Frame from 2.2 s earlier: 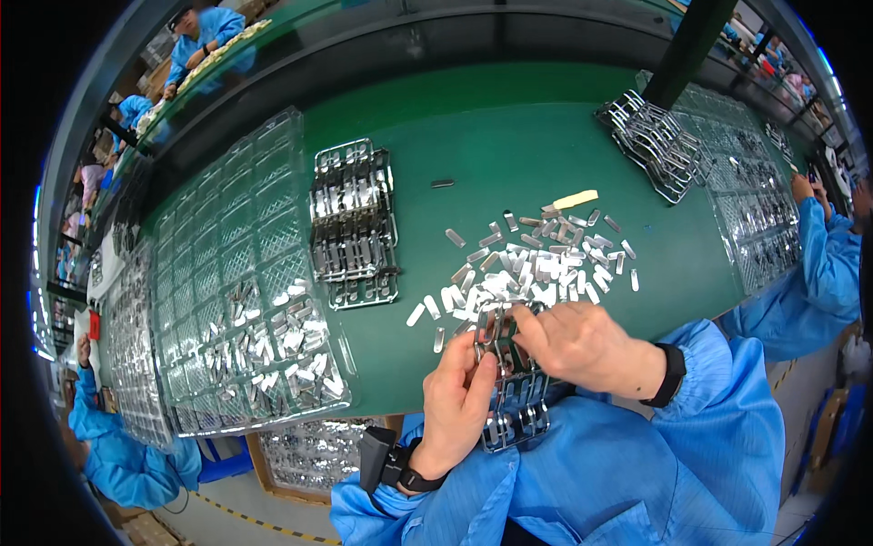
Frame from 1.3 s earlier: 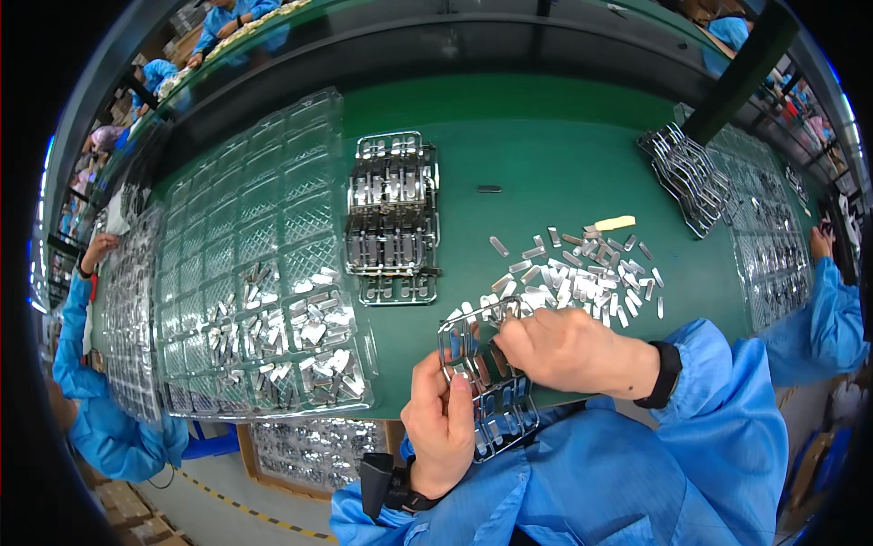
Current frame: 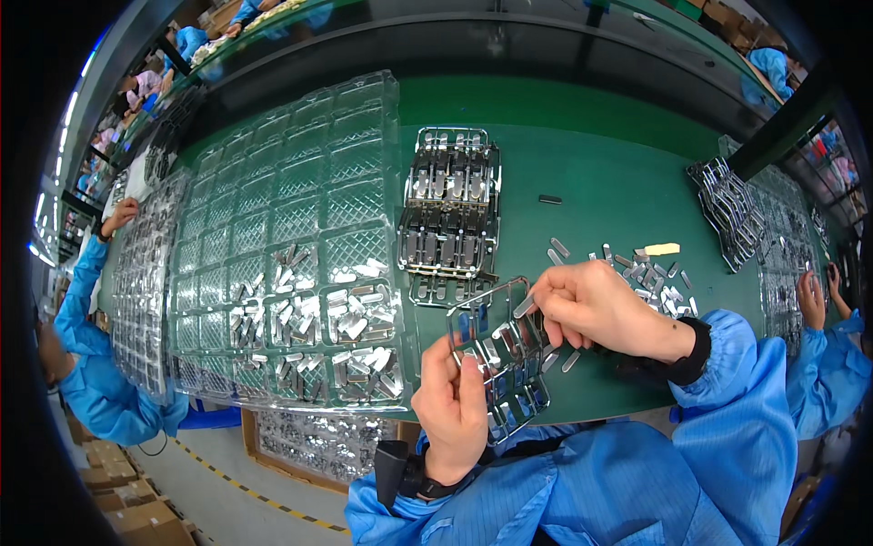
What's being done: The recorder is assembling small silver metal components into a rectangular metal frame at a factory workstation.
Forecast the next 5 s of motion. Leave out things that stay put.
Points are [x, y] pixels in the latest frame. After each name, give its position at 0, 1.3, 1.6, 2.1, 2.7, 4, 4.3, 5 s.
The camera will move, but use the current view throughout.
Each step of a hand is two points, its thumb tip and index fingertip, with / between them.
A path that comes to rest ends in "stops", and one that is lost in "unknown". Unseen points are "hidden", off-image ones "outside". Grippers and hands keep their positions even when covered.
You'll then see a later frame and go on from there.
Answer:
rectangular metal frame: [499, 360] [507, 373] [514, 370] [546, 386] [536, 380] [511, 363] [520, 365] [497, 352]
left hand: [467, 355]/[458, 330] [486, 355]/[478, 323] [475, 351]/[475, 319] [518, 358]/[512, 326] [510, 358]/[500, 322] [476, 346]/[464, 311] [487, 350]/[477, 312] [452, 336]/[445, 304]
right hand: [542, 300]/[536, 308] [559, 289]/[557, 305] [562, 279]/[552, 259] [551, 352]/[528, 313] [539, 322]/[541, 308] [545, 357]/[537, 331] [546, 359]/[549, 344] [550, 282]/[550, 272]

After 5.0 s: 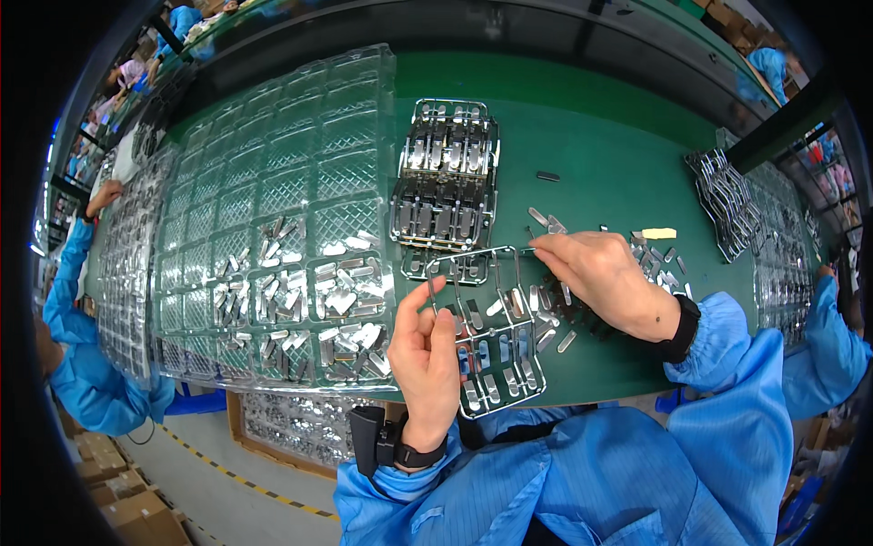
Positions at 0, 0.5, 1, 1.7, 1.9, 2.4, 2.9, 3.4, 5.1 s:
rectangular metal frame: [488, 330] [496, 337] [499, 336] [498, 311] [501, 312] [519, 323] [528, 325] [519, 321] [544, 347]
left hand: [442, 314]/[436, 281] [454, 318]/[445, 283] [462, 321]/[451, 282] [467, 302]/[446, 262] [468, 300]/[449, 261] [486, 301]/[474, 263] [498, 307]/[484, 264] [481, 301]/[468, 263] [503, 307]/[504, 288]
right hand: [544, 259]/[544, 250] [539, 329]/[534, 306] [542, 326]/[555, 333] [552, 305]/[538, 284] [554, 297]/[540, 278] [552, 322]/[536, 299] [536, 316]/[551, 324] [522, 314]/[531, 310] [545, 349]/[549, 332]

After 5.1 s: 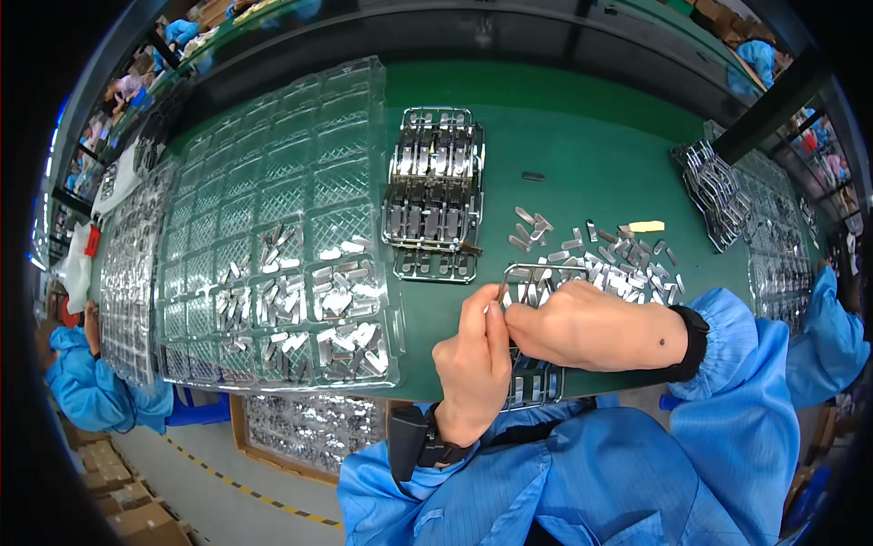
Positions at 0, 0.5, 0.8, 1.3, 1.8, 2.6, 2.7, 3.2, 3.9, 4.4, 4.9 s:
rectangular metal frame: [535, 341] [540, 331] [548, 326] [540, 310] [514, 286] [556, 346] [555, 340] [568, 391] [518, 361] [520, 360] [507, 354]
left hand: [493, 304]/[494, 286] [505, 294]/[502, 280] [512, 285]/[505, 273] [489, 272]/[487, 267] [444, 278]/[446, 265] [535, 330]/[540, 337] [536, 335]/[539, 335] [552, 378]/[580, 354] [517, 352]/[526, 334] [518, 363]/[523, 348] [496, 340]/[506, 329]
right hand: [536, 343]/[539, 327] [524, 324]/[538, 318] [534, 295]/[543, 286] [547, 283]/[546, 263] [574, 316]/[575, 303] [588, 290]/[595, 271] [581, 297]/[588, 268] [615, 336]/[597, 323] [570, 332]/[562, 302] [563, 326]/[573, 320] [577, 244]/[576, 234]

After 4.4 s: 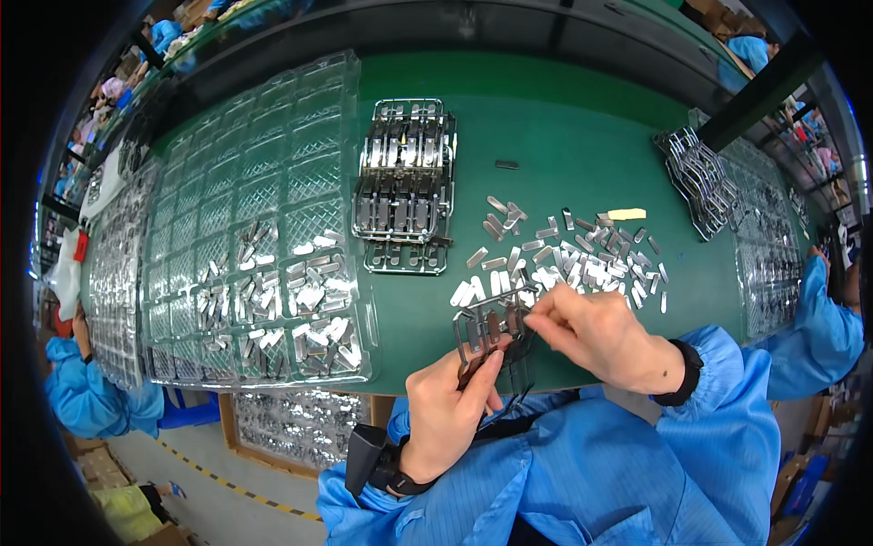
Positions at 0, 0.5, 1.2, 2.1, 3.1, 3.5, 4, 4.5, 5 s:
rectangular metal frame: [494, 352] [481, 346] [489, 348] [497, 338] [508, 327] [504, 327] [497, 355] [509, 335] [518, 332]
small silver metal tab: hidden hidden hidden [520, 292] [538, 291] [537, 305] [534, 180] [520, 182] [520, 182]
left hand: [492, 356]/[498, 340] [469, 332]/[481, 321] [487, 342]/[496, 330] [493, 349]/[501, 333] [501, 353]/[505, 332] [499, 354]/[498, 333] [479, 335]/[497, 327] [491, 323]/[502, 309] [510, 338]/[511, 332]
right hand: [539, 317]/[549, 311] [554, 233]/[552, 223] [534, 326]/[516, 295] [531, 290]/[529, 314] [550, 299]/[548, 316] [548, 298]/[547, 314] [567, 198]/[570, 189] [518, 305]/[509, 279] [541, 295]/[555, 287]

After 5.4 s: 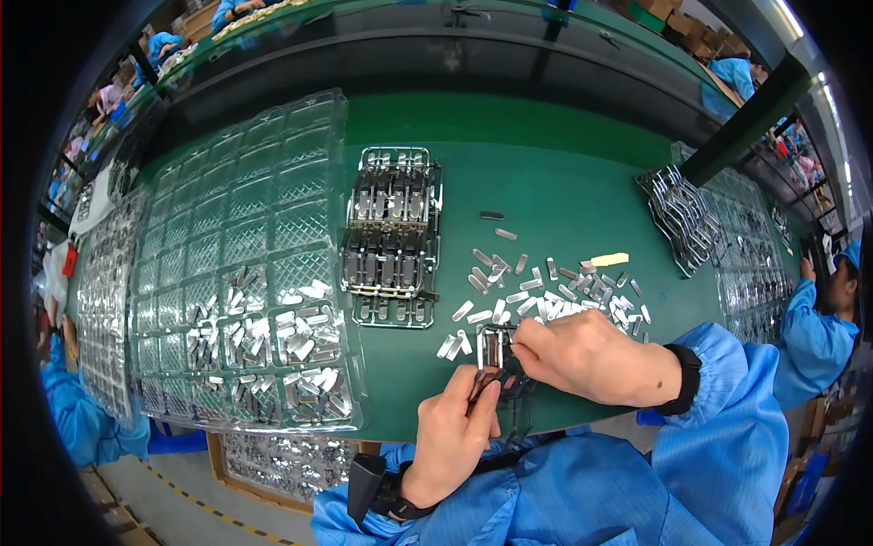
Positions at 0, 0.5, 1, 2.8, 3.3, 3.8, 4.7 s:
rectangular metal frame: [505, 379] [494, 395] [504, 382] [505, 403] [515, 376] [521, 384] [537, 384]
left hand: [494, 386]/[494, 381] [470, 378]/[482, 369] [486, 381]/[490, 368] [479, 383]/[494, 373] [485, 376]/[495, 352] [501, 386]/[508, 365] [512, 399]/[501, 344]
right hand: [528, 351]/[540, 347] [541, 244]/[545, 238] [505, 369]/[499, 339] [568, 304]/[576, 298] [554, 292]/[551, 282] [529, 381]/[508, 348] [536, 377]/[541, 389]

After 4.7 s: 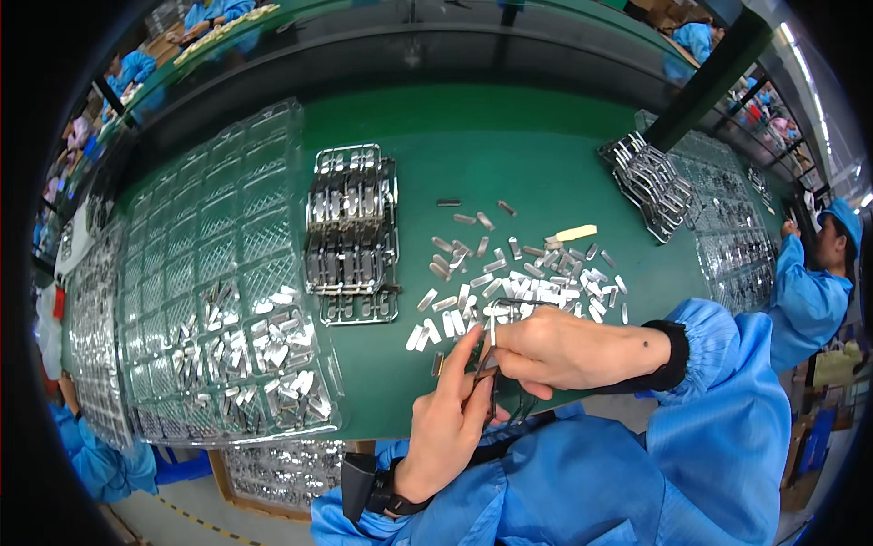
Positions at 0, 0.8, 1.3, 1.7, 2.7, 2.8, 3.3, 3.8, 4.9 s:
rectangular metal frame: [510, 366] [501, 346] [480, 336] [485, 343] [480, 345] [475, 342] [482, 336] [505, 343] [504, 339]
left hand: [488, 383]/[470, 329] [469, 348]/[467, 321] [471, 343]/[470, 320] [477, 350]/[476, 327] [462, 344]/[464, 334] [455, 343]/[459, 333] [465, 340]/[462, 324] [483, 347]/[475, 339] [481, 350]/[477, 339]
right hand: [507, 358]/[515, 370] [551, 285]/[531, 260] [536, 278]/[526, 262] [514, 342]/[504, 320] [523, 335]/[531, 322] [525, 269]/[535, 258] [506, 298]/[500, 270] [507, 342]/[514, 328] [531, 332]/[530, 324]

